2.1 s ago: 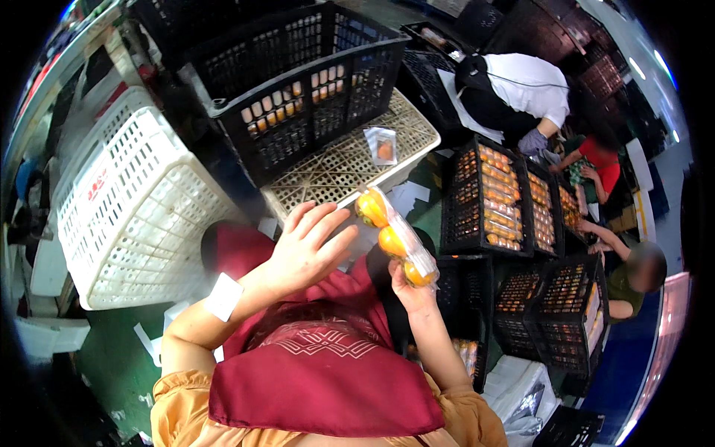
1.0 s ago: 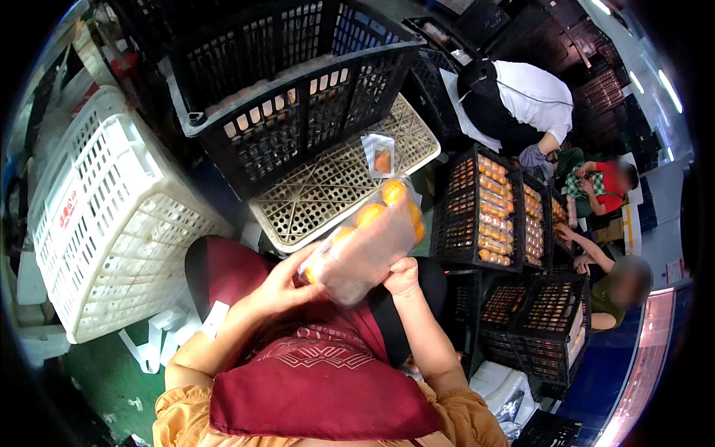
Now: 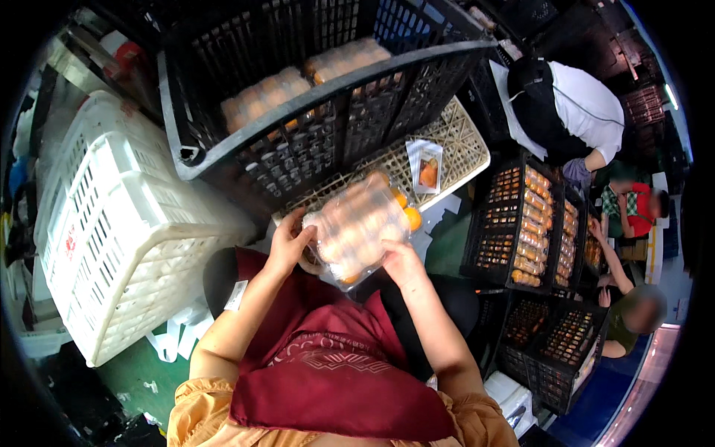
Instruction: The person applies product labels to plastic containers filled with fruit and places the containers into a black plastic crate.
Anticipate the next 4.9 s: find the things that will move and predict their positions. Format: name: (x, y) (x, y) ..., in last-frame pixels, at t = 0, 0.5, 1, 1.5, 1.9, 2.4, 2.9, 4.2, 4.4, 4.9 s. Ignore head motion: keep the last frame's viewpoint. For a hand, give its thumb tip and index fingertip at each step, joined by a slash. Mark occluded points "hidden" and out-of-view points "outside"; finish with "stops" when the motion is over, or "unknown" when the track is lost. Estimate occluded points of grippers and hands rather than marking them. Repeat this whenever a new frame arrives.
clear plastic container of oranges: (357, 229) (353, 218) (354, 215) (370, 240) (371, 236) (365, 237) (356, 212) (367, 262) stops
clear plastic container of oranges: (266, 103) (266, 103) (266, 103) (279, 107) (289, 109) (299, 127) outside (453, 335) (453, 344) (417, 335)
left hand: (313, 224)/(304, 206) (304, 230)/(304, 209) (327, 249)/(331, 227) (332, 254)/(337, 232) (331, 254)/(337, 233) (330, 251)/(337, 235) (321, 240)/(324, 225) (413, 372)/(431, 345) (408, 375)/(418, 342) (376, 339)/(377, 308)
right hand: (385, 240)/(379, 223) (395, 231)/(376, 236) (388, 20)/(381, 13) (275, 96)/(271, 80) (262, 107)/(269, 87) (294, 133)/(287, 117) outside (476, 334)/(455, 298) (473, 349)/(463, 305) (431, 374)/(447, 337)

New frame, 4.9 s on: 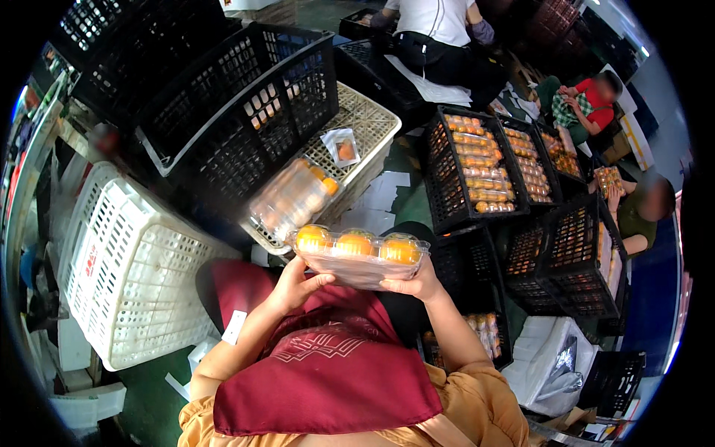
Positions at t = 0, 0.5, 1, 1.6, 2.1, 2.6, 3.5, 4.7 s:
clear plastic container of oranges: (357, 256) (351, 239) (358, 236) (372, 232) (364, 234) (366, 231) (287, 190) (287, 192)
left hand: (332, 279)/(327, 255) (323, 249)/(323, 225) (323, 230)/(334, 225) (328, 217)/(337, 224) (331, 233)/(334, 217) (328, 255)/(320, 220) (281, 228)/(272, 206) (282, 230)/(278, 208)
right hand: (385, 287)/(382, 246) (398, 228)/(371, 221) (406, 204)/(377, 209) (418, 205)/(396, 204) (410, 215)/(391, 213) (405, 234)/(392, 216) (317, 204)/(312, 207) (262, 93)/(239, 82)

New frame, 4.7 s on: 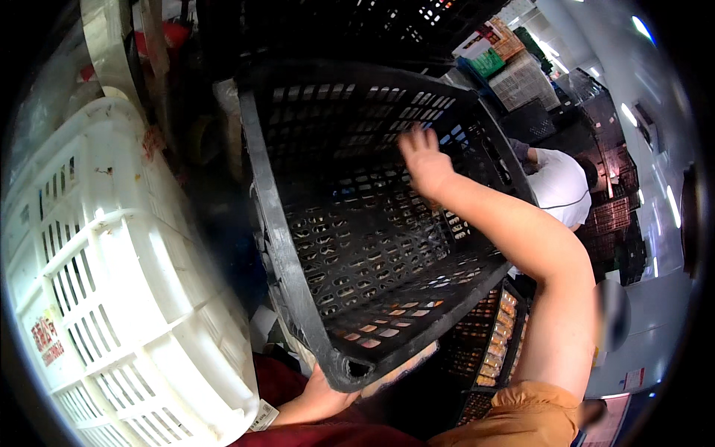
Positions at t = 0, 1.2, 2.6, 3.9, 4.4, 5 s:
clear plastic container of oranges: (404, 367) (433, 398) stops
clear plastic container of oranges: (430, 192) (495, 404) (438, 417) (433, 414) (453, 420) (442, 428)
left hand: (361, 384)/(371, 362) outside/(477, 390) outside/(433, 437) (392, 419)/(391, 390) (436, 411)/(435, 395) (418, 408)/(423, 399)
right hand: (418, 181)/(404, 139) outside (454, 430)/(442, 402) outside/(462, 421) outside/(483, 432) outside/(474, 445)

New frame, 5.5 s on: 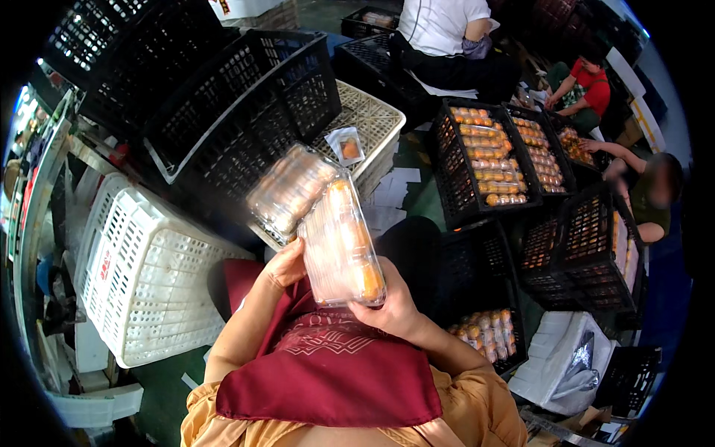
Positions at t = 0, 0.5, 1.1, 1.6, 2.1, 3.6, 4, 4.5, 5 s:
clear plastic container of oranges: (341, 241) (376, 223) (385, 227) (347, 232) (343, 244) (291, 194) (288, 195) (285, 188) (285, 188)
product label with orange picture: (346, 146) (346, 146) (346, 146) (346, 146) (346, 146) (349, 152) (343, 151) (362, 129) (342, 203)
left hand: (301, 238)/(327, 231) (284, 216)/(313, 207) (301, 224)/(313, 194) (285, 244)/(284, 205) (281, 230)/(270, 196) (257, 219)/(251, 195) (261, 229)/(261, 208) (295, 214)/(298, 203) (323, 247)/(328, 248)
right hand: (352, 302)/(360, 267) (426, 232)/(407, 220) (415, 224)/(389, 214) (459, 196)/(447, 170) (348, 243)/(344, 223) (366, 152)/(368, 151) (359, 147)/(359, 147) (375, 131)/(374, 137) (360, 209)/(361, 215)

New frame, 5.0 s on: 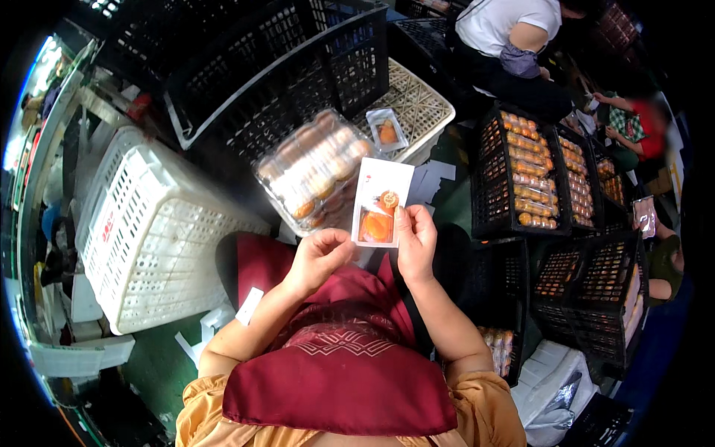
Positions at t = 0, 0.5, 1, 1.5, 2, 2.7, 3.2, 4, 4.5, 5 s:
product label with orange picture: (381, 202) (338, 241) (369, 245) (378, 228) (340, 188) (308, 155) (311, 154) (298, 165) (309, 160) (309, 160)
small white barcode sticker: (249, 306) (249, 306) (249, 306) (249, 306) (249, 306) (249, 306) (249, 306) (249, 306) (299, 275) (354, 213)
left hand: (350, 245)/(355, 246) (356, 262)/(359, 260) (346, 258)/(346, 254) (361, 261)/(364, 225) (318, 233)/(315, 206) (296, 203)/(296, 185) (309, 203)/(307, 176) (314, 209)/(312, 181) (368, 261)/(370, 256) (356, 255)/(357, 249)
right hand: (398, 211)/(398, 217) (369, 262)/(368, 257) (413, 234)/(408, 233) (375, 243)/(370, 238) (367, 177)/(368, 181) (334, 148)/(337, 149) (335, 148)/(338, 150) (313, 181)/(310, 156) (284, 241)/(294, 242) (338, 197)/(343, 196)

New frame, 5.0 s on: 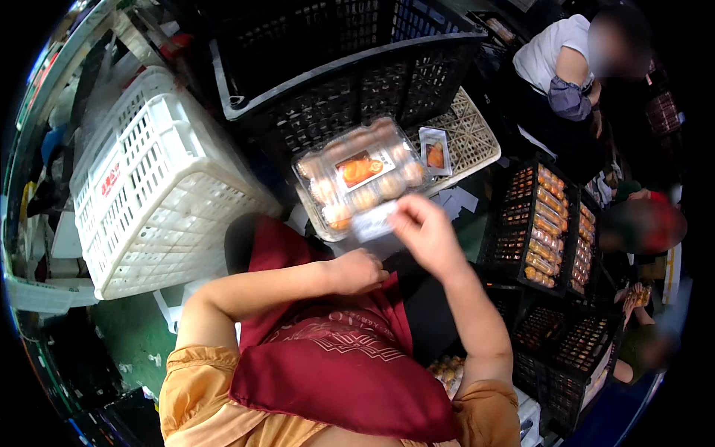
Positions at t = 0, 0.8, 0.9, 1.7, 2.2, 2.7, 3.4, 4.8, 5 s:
clear plastic container of oranges: (360, 172) (360, 172) (360, 172) (360, 172) (360, 172) (360, 172) (359, 172) (523, 338) (484, 342)
product label with orange picture: (363, 169) (363, 169) (363, 169) (363, 169) (363, 169) (363, 169) (360, 168) (519, 346) (481, 351)
small white barcode sticker: (377, 221) (392, 190) (391, 194) (390, 197) (394, 199) (394, 198) (387, 199) (506, 335) (468, 336)
left hand: (377, 273)/(379, 266) (362, 229)/(372, 212) (362, 229)/(370, 213) (365, 221)/(374, 208) (365, 224)/(375, 208) (372, 224)/(381, 199) (371, 237)/(386, 199) (411, 249)/(417, 232) (394, 240)/(398, 226)
right hand: (389, 221)/(395, 221) (399, 181)/(405, 182) (398, 183)/(404, 183) (397, 183)/(404, 183) (398, 185)/(404, 185) (396, 186)/(407, 178) (426, 195)/(432, 179) (517, 351)/(531, 347) (481, 350)/(494, 349)

